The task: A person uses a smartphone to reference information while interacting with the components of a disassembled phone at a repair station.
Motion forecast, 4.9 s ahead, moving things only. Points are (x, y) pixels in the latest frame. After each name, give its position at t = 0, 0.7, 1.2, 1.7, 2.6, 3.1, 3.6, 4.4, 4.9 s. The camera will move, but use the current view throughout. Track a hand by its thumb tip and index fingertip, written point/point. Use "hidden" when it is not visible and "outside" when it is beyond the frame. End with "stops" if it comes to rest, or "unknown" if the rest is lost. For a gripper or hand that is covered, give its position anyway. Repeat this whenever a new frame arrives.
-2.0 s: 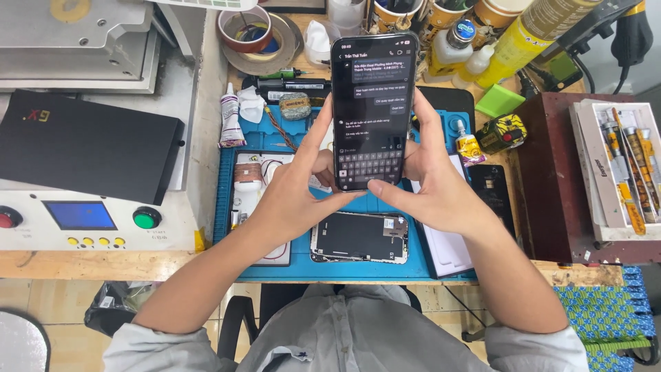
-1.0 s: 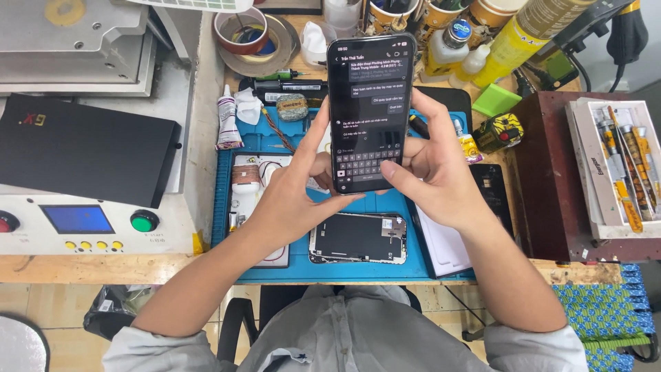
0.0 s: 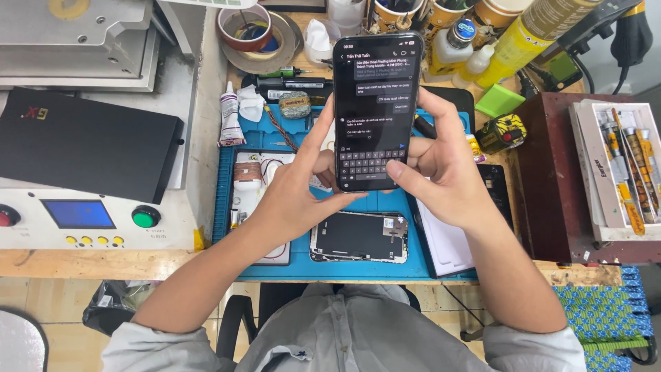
black smartphone with lit screen: (375, 113) (375, 113) (373, 113) (372, 112) (381, 124) (377, 122) (375, 122) (375, 120) (380, 126)
left hand: (364, 192)/(325, 97) (364, 194)/(325, 97) (364, 194)/(325, 97) (363, 196)/(324, 98) (364, 207)/(331, 120) (367, 207)/(328, 114) (367, 205)/(327, 112) (368, 204)/(327, 110) (366, 209)/(334, 122)
right hand: (391, 164)/(409, 93) (391, 165)/(409, 92) (393, 165)/(410, 88) (396, 167)/(409, 87) (356, 180)/(409, 99) (368, 173)/(405, 100) (379, 169)/(409, 98) (374, 183)/(403, 97) (355, 184)/(408, 103)

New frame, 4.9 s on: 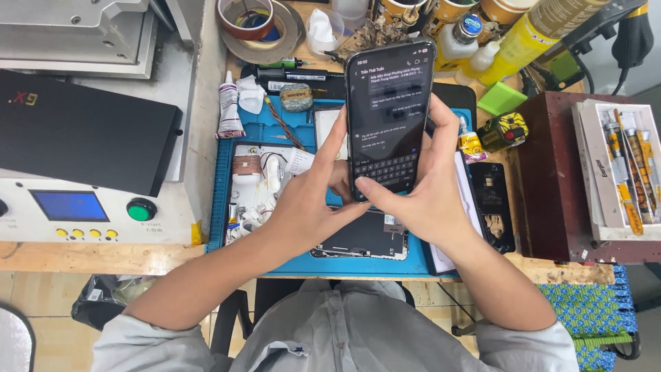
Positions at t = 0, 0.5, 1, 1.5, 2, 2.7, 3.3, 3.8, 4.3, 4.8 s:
left hand: (370, 205)/(339, 115) (370, 203)/(338, 112) (374, 204)/(334, 106) (374, 204)/(334, 106) (374, 202)/(330, 103) (374, 202)/(331, 101) (374, 197)/(332, 98) (374, 197)/(332, 97) (379, 198)/(333, 96) (372, 207)/(338, 114)
right hand: (362, 179)/(418, 96) (362, 174)/(416, 96) (400, 147)/(419, 97) (386, 162)/(415, 97) (412, 148)/(421, 90) (411, 151)/(422, 89) (393, 166)/(419, 89) (394, 166)/(419, 90) (388, 168)/(416, 89) (373, 166)/(415, 100)

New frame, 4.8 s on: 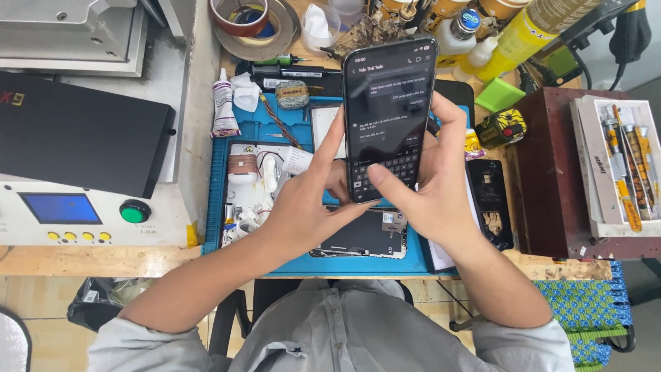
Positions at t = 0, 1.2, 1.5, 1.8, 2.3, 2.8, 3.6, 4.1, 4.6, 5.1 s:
left hand: (371, 207)/(336, 113) (367, 201)/(332, 106) stops
right hand: (373, 166)/(415, 98) (358, 190)/(418, 86) (372, 169)/(416, 93) (376, 181)/(416, 89) (369, 172)/(416, 93) (372, 170)/(416, 93) (404, 157)/(423, 88) (385, 162)/(421, 98) (383, 169)/(419, 99) (405, 157)/(423, 96)

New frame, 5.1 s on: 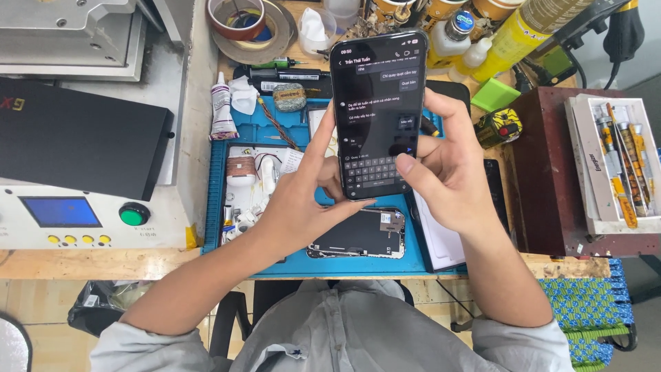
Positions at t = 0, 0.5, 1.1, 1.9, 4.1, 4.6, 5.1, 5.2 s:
left hand: (369, 204)/(327, 105) (370, 205)/(328, 105) (370, 204)/(327, 105) (368, 201)/(324, 101) (366, 192)/(387, 157) outside outside outside
right hand: (400, 156)/(417, 96) (392, 159)/(414, 99) (409, 150)/(418, 94) (383, 190)/(410, 88) unknown

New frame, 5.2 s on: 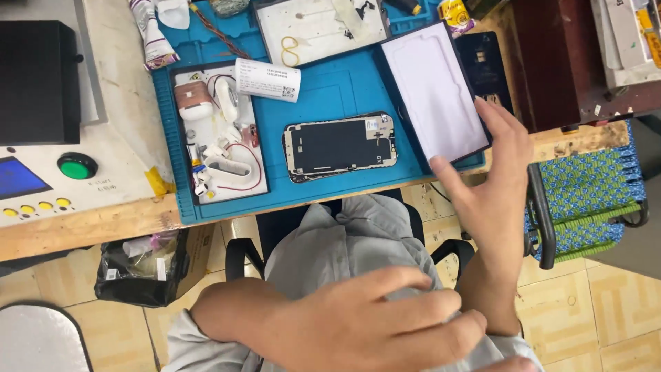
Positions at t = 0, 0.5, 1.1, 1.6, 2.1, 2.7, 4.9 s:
black box with white foam insert: (435, 95) (431, 103) (428, 101) (450, 113) (366, 155) (379, 157) (448, 106)
left hand: (454, 334)/(509, 349) (435, 361)/(454, 359) (411, 362)/(426, 336) (406, 196)/(360, 95) (348, 191)/(386, 105) (370, 208)/(404, 120) (306, 52)/(311, 40)
right hand: (436, 158)/(479, 105) (425, 161)/(469, 103) (420, 159)/(464, 100) (454, 196)/(500, 126) (388, 244)/(383, 191) (391, 252)/(396, 182) unknown

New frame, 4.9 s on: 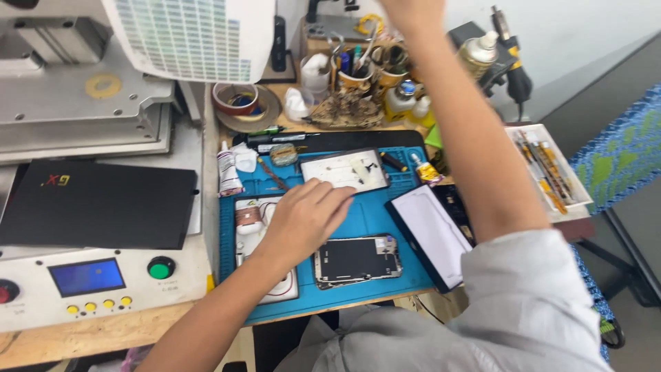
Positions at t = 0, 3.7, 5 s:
black box with white foam insert: (433, 237) (433, 237) (493, 229)
left hand: (348, 201)/(352, 195) (347, 202)/(350, 185) (368, 245)/(380, 215)

